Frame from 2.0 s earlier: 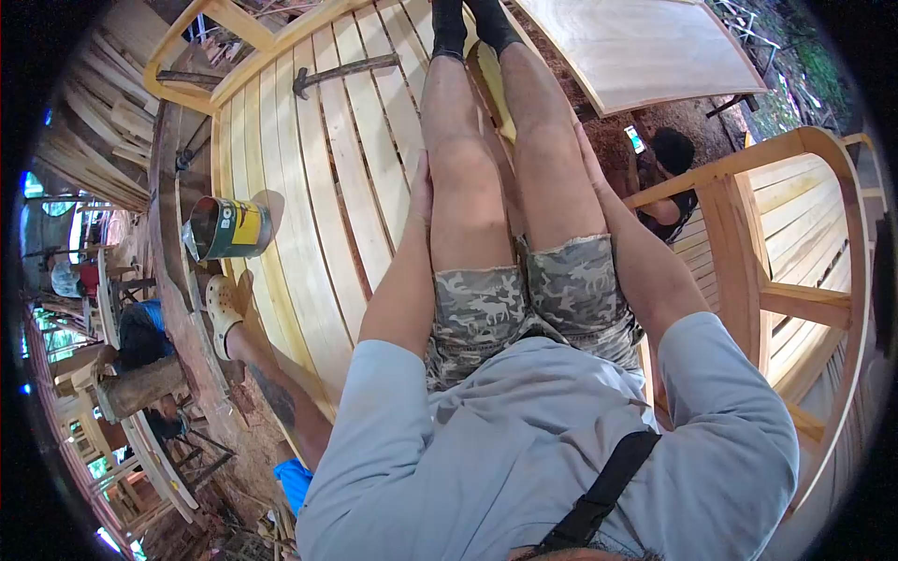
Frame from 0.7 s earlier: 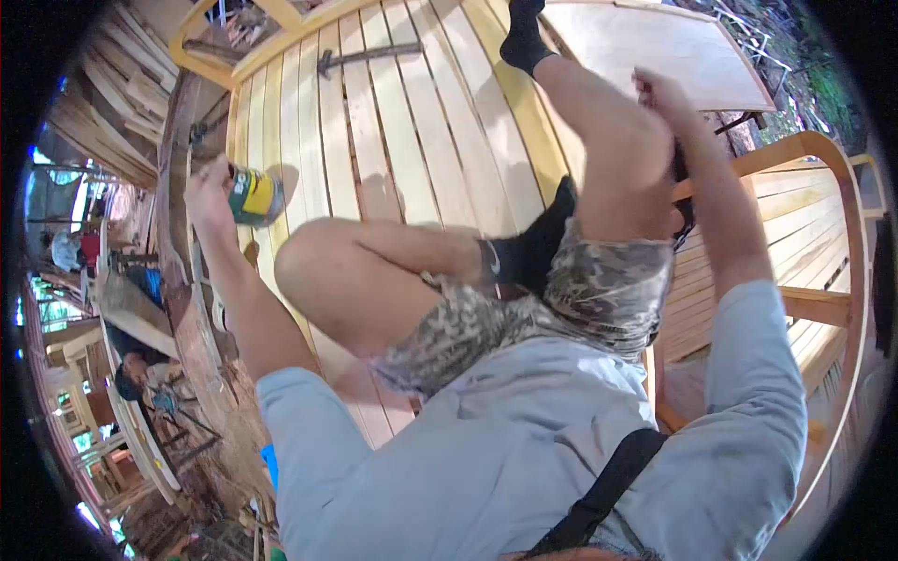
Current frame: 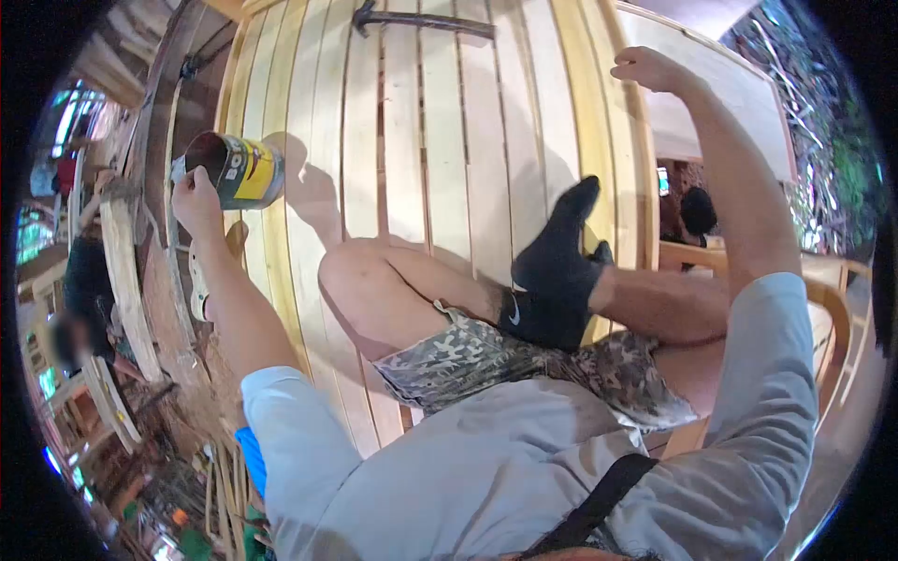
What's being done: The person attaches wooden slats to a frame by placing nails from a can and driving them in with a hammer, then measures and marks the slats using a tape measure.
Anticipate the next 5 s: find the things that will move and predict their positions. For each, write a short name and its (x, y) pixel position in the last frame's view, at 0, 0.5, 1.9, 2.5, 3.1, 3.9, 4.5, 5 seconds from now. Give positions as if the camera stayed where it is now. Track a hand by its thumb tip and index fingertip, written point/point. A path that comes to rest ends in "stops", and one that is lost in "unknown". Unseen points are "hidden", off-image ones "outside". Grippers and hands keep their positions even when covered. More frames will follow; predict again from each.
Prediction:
claw hammer with wooden handle: (418, 20) (414, 20) hidden (513, 63) (497, 51) (586, 128) (593, 143) (589, 142)
open green and yellow tin can: (232, 171) (240, 182) (260, 199) (260, 199) (260, 199) (264, 199) (292, 228) (295, 222)
left hand: (203, 163)/(201, 170) (246, 188)/(243, 190) unknown
right hand: (614, 72)/(622, 61) (453, 38)/(460, 13) unknown

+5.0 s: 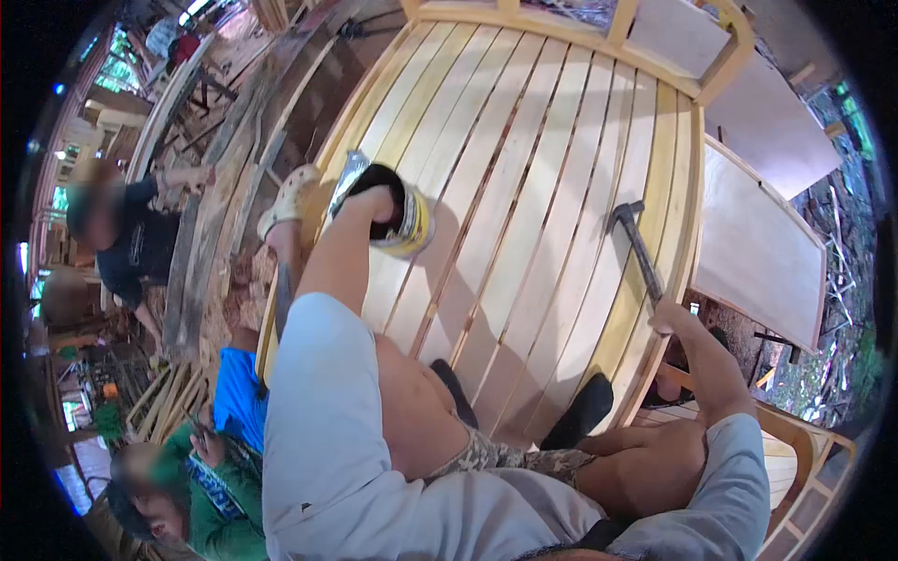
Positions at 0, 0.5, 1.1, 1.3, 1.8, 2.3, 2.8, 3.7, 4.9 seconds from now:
claw hammer with wooden handle: (643, 255) (641, 259) (642, 256) (645, 256) (644, 204) (618, 186) (638, 190) (675, 202) (680, 266)
small thin metal nail: hidden hidden hidden hidden hidden hidden (365, 111) (631, 248) (644, 255)
left hand: (387, 211)/(387, 209) (398, 216)/(400, 216) (402, 214)/(405, 215) (379, 199)/(382, 197) (379, 207)/(380, 196) (379, 206)/(379, 199) (368, 121)/(371, 116) (626, 246)/(620, 244) (641, 257)/(641, 256)
right hand: (651, 319)/(663, 306) (655, 322)/(663, 307) (655, 316)/(662, 307) (663, 305)/(665, 296) (677, 203)/(678, 200) (645, 171)/(646, 162) (661, 187)/(666, 183) (692, 218)/(688, 208) (680, 277)/(677, 280)

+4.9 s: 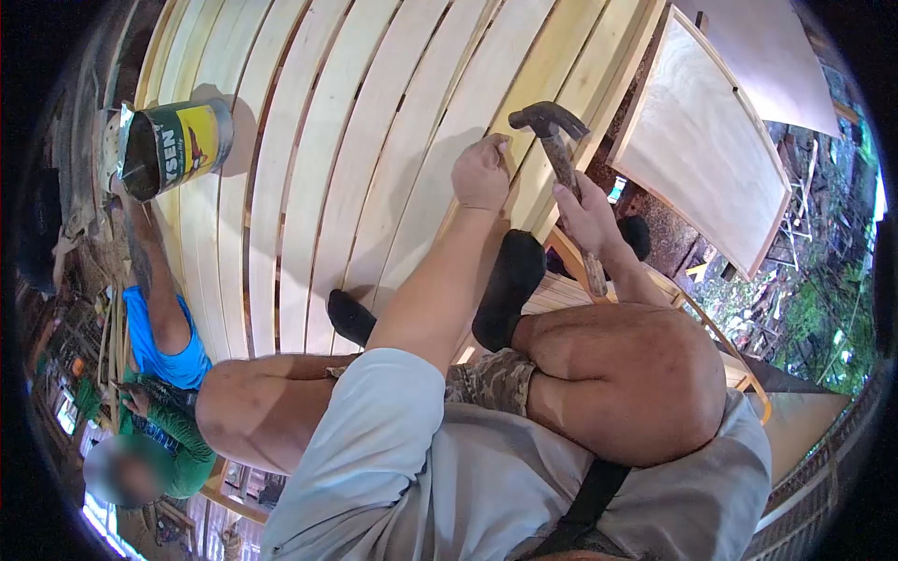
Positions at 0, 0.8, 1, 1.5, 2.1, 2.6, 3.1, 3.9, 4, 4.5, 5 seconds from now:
claw hammer with wooden handle: (564, 171) (560, 196) (555, 198) (558, 191) (550, 204) (553, 196) (562, 195) (548, 198) (552, 204) (563, 160) (551, 160)
open green and yellow tin can: (175, 144) (175, 144) (175, 144) (175, 144) (178, 141) (195, 137) (205, 131) (200, 154) (201, 150) (195, 160) (190, 164)
left hand: (501, 146)/(504, 144) (504, 149)/(506, 144) (506, 151)/(507, 145) (332, 98)/(320, 92) (167, 136)/(171, 138) (203, 120)/(213, 125) (214, 119)/(229, 123) (217, 135)/(231, 136) (212, 135)/(225, 135) (173, 163)/(170, 168) (343, 92)/(336, 85)
right hand: (557, 189)/(557, 188) (551, 212)/(559, 202) (549, 211)/(558, 199) (551, 211)/(558, 206) (541, 219)/(549, 212) (558, 193)/(550, 208) (559, 194)/(551, 209) (545, 216)/(546, 228) (545, 217)/(545, 230) (557, 175)/(551, 190) (536, 175)/(540, 189)

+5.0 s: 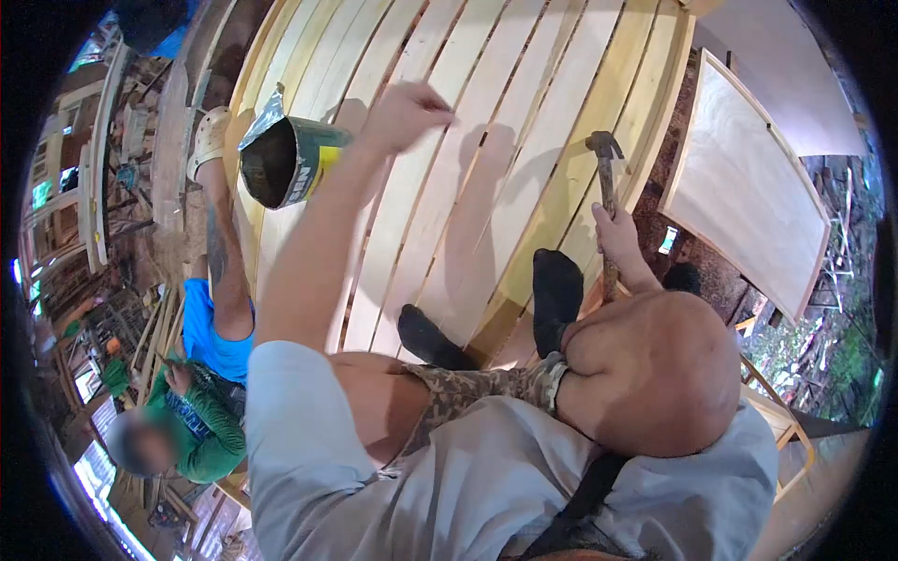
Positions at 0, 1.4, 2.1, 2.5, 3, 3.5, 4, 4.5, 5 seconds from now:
claw hammer with wooden handle: (608, 191) (589, 201) (583, 198) (582, 196) (581, 200) (589, 205) (575, 197) (585, 194) (614, 187)
small thin metal nail: (452, 121) (531, 153) (533, 155) (535, 156) (535, 159) (536, 158) (529, 162) (529, 162) hidden
left hand: (447, 117)/(439, 112) (528, 158)/(531, 153) (534, 160)/(537, 160) (536, 162)/(539, 161) (537, 165)/(538, 162) (533, 164)/(536, 159) (333, 98)/(323, 101) (301, 155)/(302, 151) (319, 143)/(327, 146)
right hand: (595, 204)/(599, 217) (583, 225)/(596, 236) (588, 218)/(591, 232) (588, 215)/(592, 234) (588, 222)/(592, 237) (589, 227)/(590, 239) (584, 218)/(584, 232) (592, 212)/(580, 234) (610, 200)/(603, 221)

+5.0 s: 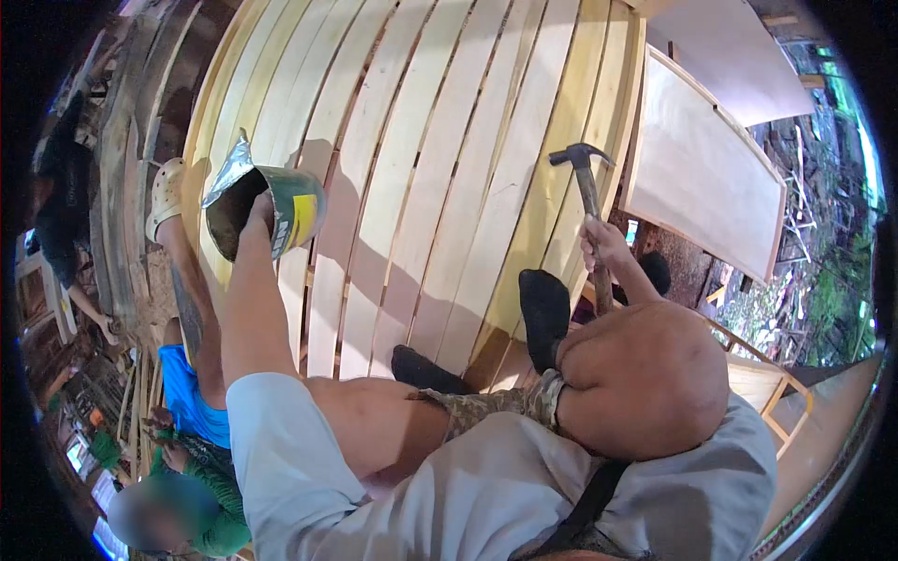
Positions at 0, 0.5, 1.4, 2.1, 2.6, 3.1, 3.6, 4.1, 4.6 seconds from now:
small thin metal nail: hidden hidden hidden (226, 176) (365, 160) (563, 174) (531, 200) (546, 215) (515, 197)
left hand: (283, 190)/(291, 192) (295, 197)/(301, 196) (250, 213)/(249, 208) (220, 180)/(217, 181) (358, 160)/(362, 151) (561, 189)/(560, 180) (523, 199)/(510, 199) (549, 234)/(542, 227) (525, 216)/(517, 209)
right hand: (587, 214)/(582, 235) (581, 224)/(581, 236) (583, 221)/(579, 233) (579, 225)/(579, 232) (578, 229)/(585, 223) (568, 197)/(557, 203) (559, 206)/(563, 225) (555, 222)/(561, 232) (572, 212)/(580, 210)

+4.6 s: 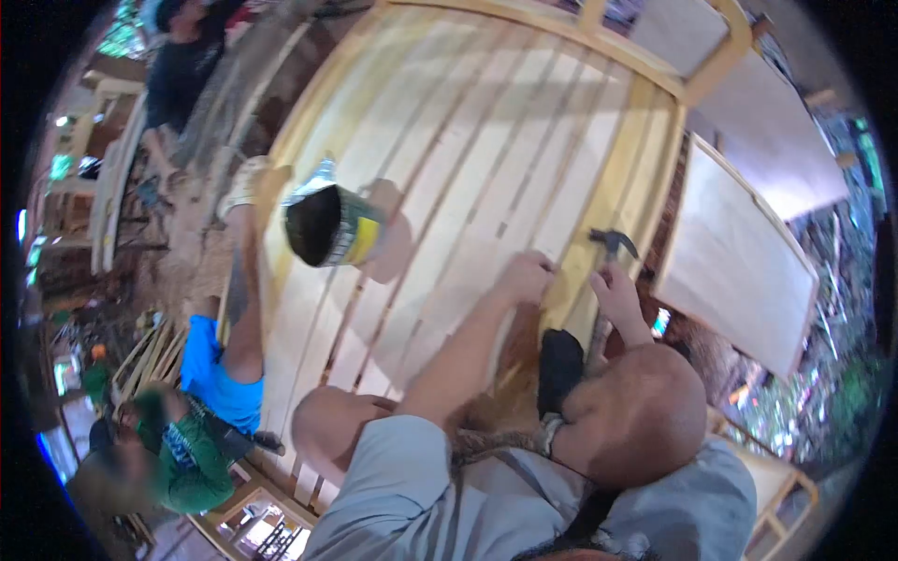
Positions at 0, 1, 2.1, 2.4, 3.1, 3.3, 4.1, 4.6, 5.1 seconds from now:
claw hammer with wooden handle: (608, 276) (617, 267) (566, 256) (557, 254) (552, 257) (552, 241) (547, 242) (563, 264) (561, 255)
small thin metal nail: (548, 260) (510, 232) stops
small thin metal nail: hidden hidden hidden (450, 224) (434, 231) (436, 233) (447, 241) (458, 235) (478, 221)
left hand: (553, 276)/(548, 271) (512, 232)/(511, 232) (506, 238)/(508, 237) (445, 225)/(455, 225) (443, 228)/(445, 233) (448, 230)/(452, 232) (455, 238)/(453, 242) (464, 235)/(462, 234) (481, 222)/(482, 218)
right hand: (593, 278)/(602, 278) (604, 318)/(611, 311) (573, 291)/(584, 296) (573, 288)/(585, 287) (573, 285)/(590, 291) (573, 275)/(591, 283) (571, 264)/(595, 270) (572, 299)/(584, 303) (567, 297)/(575, 302)

